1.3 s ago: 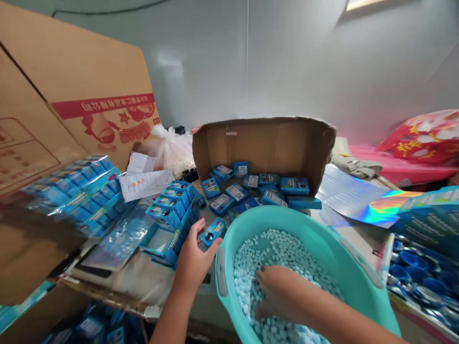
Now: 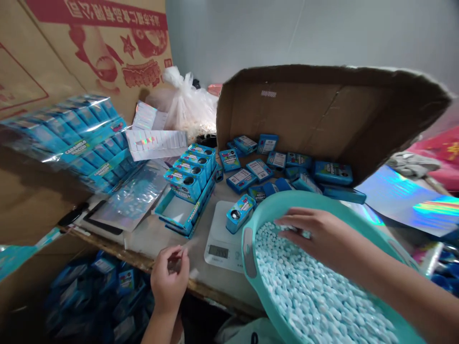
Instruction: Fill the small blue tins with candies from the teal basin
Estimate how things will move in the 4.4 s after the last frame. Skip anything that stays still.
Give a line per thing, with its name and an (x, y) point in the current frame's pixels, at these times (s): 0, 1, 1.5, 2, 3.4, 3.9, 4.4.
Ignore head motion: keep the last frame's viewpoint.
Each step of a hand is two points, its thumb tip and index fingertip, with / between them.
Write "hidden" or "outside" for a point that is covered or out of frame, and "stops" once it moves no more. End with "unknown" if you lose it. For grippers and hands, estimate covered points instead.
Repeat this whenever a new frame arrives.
left hand: (185, 252)/(180, 248) (185, 252)/(183, 247) (185, 252)/(184, 248) (186, 251)/(186, 249) (186, 253)/(186, 249) (197, 254)/(198, 247) (236, 246)/(252, 234)
right hand: (278, 229)/(271, 227) (251, 217)/(235, 208) (298, 291)/(286, 285) unknown

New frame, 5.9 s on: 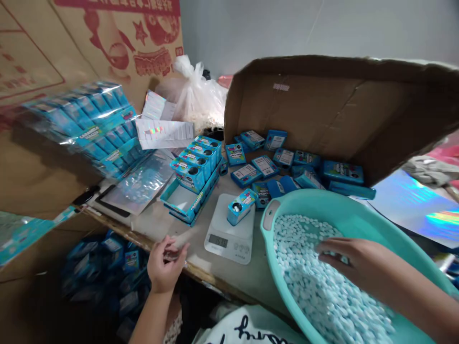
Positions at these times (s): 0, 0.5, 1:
right hand: (321, 251)/(316, 256) (287, 214)/(281, 218) (238, 207)/(231, 202)

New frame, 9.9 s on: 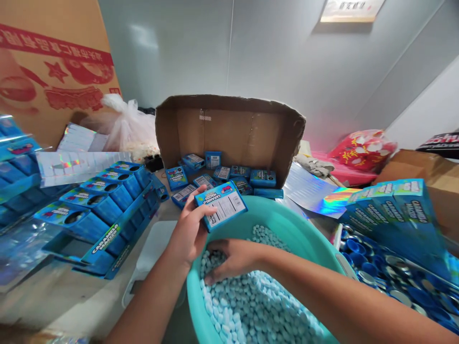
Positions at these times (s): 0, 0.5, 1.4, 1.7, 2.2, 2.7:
left hand: (216, 207)/(204, 185) (219, 210)/(205, 186) (225, 211)/(214, 191) (225, 212)/(214, 192) stops

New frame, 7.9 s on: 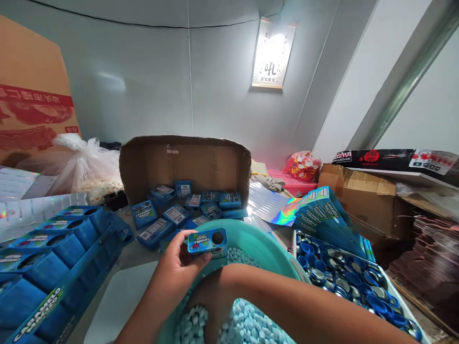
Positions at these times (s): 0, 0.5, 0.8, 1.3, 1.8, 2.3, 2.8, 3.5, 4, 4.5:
small blue candy tin: (207, 244) (198, 241) (198, 246) (214, 263) (210, 264) (211, 263) (211, 264) (210, 261) (206, 254) (206, 255)
handful of pale blue candies: hidden (205, 297) (222, 256) (218, 225) (220, 235) (217, 233) (212, 242) (210, 237) hidden hidden
left hand: (211, 248)/(199, 235) (202, 243)/(189, 234) (206, 250)/(194, 235) (212, 274)/(208, 258) (215, 272)/(209, 258) (214, 271)/(209, 254) (214, 270)/(210, 250) (209, 260)/(209, 244) (204, 254)/(210, 241) (206, 253)/(205, 239)

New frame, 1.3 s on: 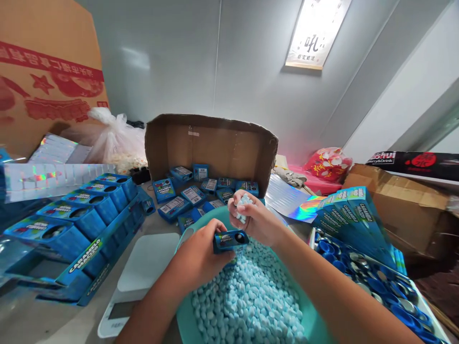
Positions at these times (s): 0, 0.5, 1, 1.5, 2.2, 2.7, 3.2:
small blue candy tin: (231, 243) (228, 243) (229, 243) (229, 243) (228, 240) (224, 233) (224, 234)
handful of pale blue candies: (242, 207) (243, 218) (240, 215) (235, 223) (234, 218) hidden hidden
left hand: (229, 253)/(225, 238) (232, 251)/(227, 238) (232, 250)/(227, 234) (232, 249)/(229, 230) (228, 239)/(228, 225) (222, 234)/(229, 223) (224, 233)/(223, 220)
right hand: (235, 209)/(239, 205) (236, 206)/(241, 204) (238, 201)/(241, 205) (237, 201)/(238, 210) (241, 193)/(233, 209) (241, 189)/(228, 206) (245, 193)/(221, 189)

